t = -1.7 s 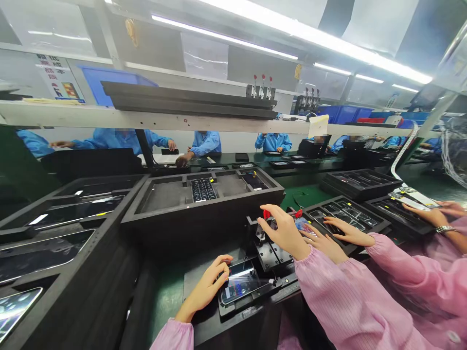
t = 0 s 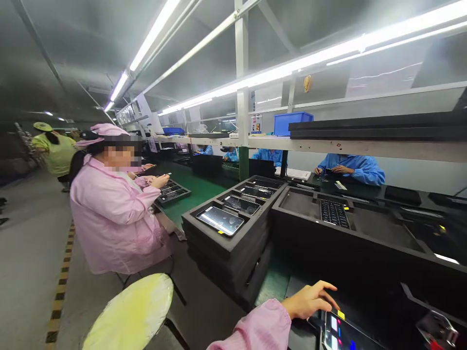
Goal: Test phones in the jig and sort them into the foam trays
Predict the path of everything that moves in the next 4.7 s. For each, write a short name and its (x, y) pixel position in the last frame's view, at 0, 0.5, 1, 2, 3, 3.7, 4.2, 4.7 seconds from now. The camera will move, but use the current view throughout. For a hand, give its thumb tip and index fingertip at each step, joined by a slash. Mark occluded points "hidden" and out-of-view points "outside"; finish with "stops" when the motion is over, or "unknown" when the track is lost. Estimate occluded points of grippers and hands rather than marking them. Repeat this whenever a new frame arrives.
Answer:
smartphone with yellow tab: (350, 338) outside outside outside outside outside outside outside
red-handled toggle clamp lever: (432, 344) (432, 344) (432, 344) (435, 342) (453, 299) stops
left hand: (330, 312)/(337, 292) (326, 308)/(337, 288) (333, 320)/(341, 297) outside/(342, 308) outside/(343, 324) outside/(362, 336) outside/(358, 320) outside/(359, 319)

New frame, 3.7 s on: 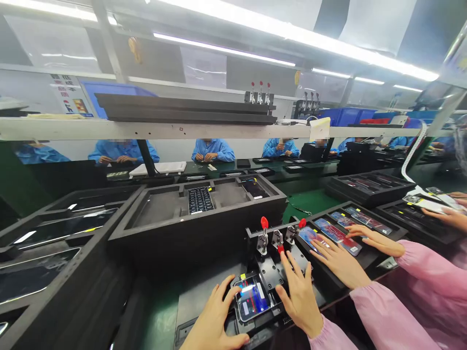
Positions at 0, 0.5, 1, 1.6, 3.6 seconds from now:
smartphone with yellow tab: (254, 297) (252, 297) (252, 296) (253, 296) (272, 295)
black sliding jig cradle: (258, 315) (257, 315) (257, 315) (257, 315) (278, 308)
red-handled toggle clamp lever: (281, 249) (281, 248) (282, 249) (282, 250) (290, 232)
red-handled toggle clamp lever: (301, 225) (301, 225) (301, 225) (301, 225) (306, 247)
left hand: (243, 342)/(241, 292) (244, 338)/(238, 280) (243, 338)/(238, 280) (243, 335)/(238, 280) (268, 335)/(258, 278)
right hand: (279, 285)/(283, 257) (280, 248)/(282, 252) (338, 261)/(329, 254) (295, 255)/(295, 263) (310, 247)/(306, 239)

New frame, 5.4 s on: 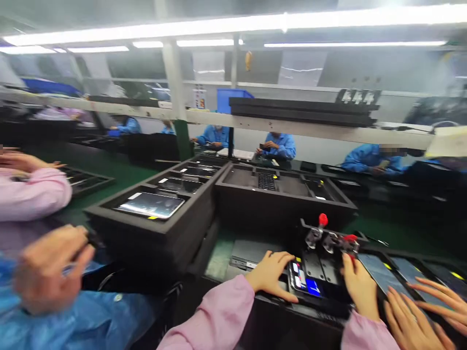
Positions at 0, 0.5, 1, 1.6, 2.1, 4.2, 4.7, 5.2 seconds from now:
smartphone with yellow tab: (310, 282) (313, 285) (313, 284) (291, 273) (244, 260) (292, 184) stops
smartphone with yellow tab: (318, 190) (318, 190) (318, 190) (318, 190) (318, 190) (318, 190) (320, 189) (260, 219)
black sliding jig cradle: (314, 297) (314, 297) (314, 297) (293, 289) (251, 266) stops
red-handled toggle clamp lever: hidden (354, 259) (353, 258) (372, 248) stops
left hand: (300, 306)/(299, 256) (297, 304)/(298, 253) (295, 301)/(299, 253) (269, 290)/(278, 246) (217, 272)/(210, 247) unknown

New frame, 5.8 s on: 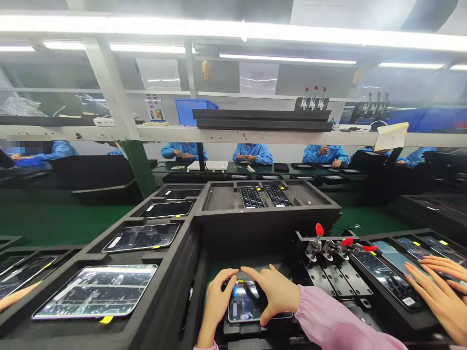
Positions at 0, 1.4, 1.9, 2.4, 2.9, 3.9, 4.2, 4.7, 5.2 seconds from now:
smartphone with yellow tab: (254, 301) (288, 298) (293, 296) (288, 296) stops
black sliding jig cradle: (257, 322) (291, 316) (296, 314) (291, 314) stops
red-handled toggle clamp lever: (319, 230) (322, 230) (331, 243) (317, 259) stops
left hand: (236, 275)/(240, 272) (270, 279)/(269, 287) (276, 283)/(276, 289) (271, 287)/(275, 269) (269, 278)/(272, 268) (271, 281)/(274, 273) (271, 281)/(274, 274) (274, 291)/(274, 270) (267, 330)/(267, 269)
right hand: (263, 328)/(244, 267) (318, 236)/(316, 218) (337, 257)/(337, 241) (329, 285)/(325, 265) (330, 268)/(330, 264) (311, 257)/(324, 268) stops

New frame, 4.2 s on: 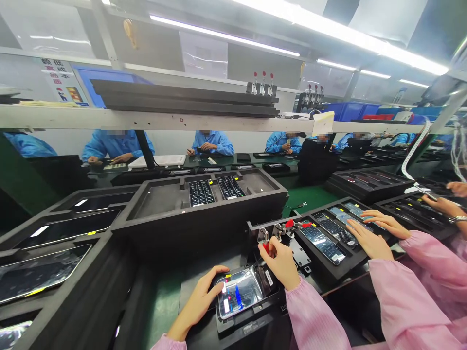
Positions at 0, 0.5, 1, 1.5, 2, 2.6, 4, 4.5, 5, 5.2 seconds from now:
smartphone with yellow tab: (242, 293) (241, 290) (241, 292) (241, 291) (240, 292) (241, 293) hidden hidden (250, 285) (250, 284)
black sliding jig cradle: (247, 310) (247, 310) (247, 310) (247, 310) (247, 310) (246, 311) hidden (256, 304) stops
red-handled toggle clamp lever: (266, 247) (266, 246) (266, 247) (266, 246) (266, 247) (267, 218) stops
red-handled toggle clamp lever: (290, 225) (290, 225) (290, 225) (290, 225) (290, 225) (286, 228) (280, 242) stops
left hand: (223, 282)/(228, 272) (226, 291)/(227, 268) (219, 336)/(219, 270) (220, 335)/(220, 272) (220, 336)/(219, 272) (226, 336)/(224, 273) unknown
right hand: (261, 246)/(272, 255) (261, 247)/(272, 255) (261, 249)/(273, 254) (261, 248)/(274, 255) (261, 247)/(274, 254) (285, 224)/(284, 231) unknown

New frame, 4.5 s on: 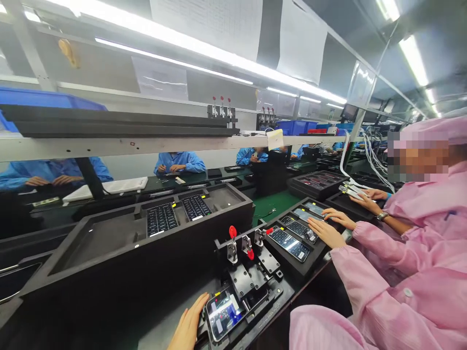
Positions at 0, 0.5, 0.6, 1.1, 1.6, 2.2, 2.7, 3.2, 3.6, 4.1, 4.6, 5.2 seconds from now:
smartphone with yellow tab: hidden (226, 313) (226, 311) (226, 315) (226, 317) (227, 317) (227, 317) (246, 306) stops
black sliding jig cradle: (231, 332) (231, 332) (231, 332) (231, 332) (231, 332) (233, 332) (235, 332) (254, 318) stops
red-handled toggle clamp lever: (251, 255) (252, 256) (253, 255) (254, 257) (253, 256) (254, 257) (255, 259) (255, 234) stops
red-handled toggle clamp lever: (269, 231) (269, 231) (269, 231) (269, 231) (269, 231) (269, 231) (269, 231) (270, 235) (264, 249) stops
right hand: (324, 232)/(311, 243) (257, 259)/(263, 268) (256, 258)/(260, 263) (254, 255)/(254, 265) (252, 258)/(255, 268) unknown

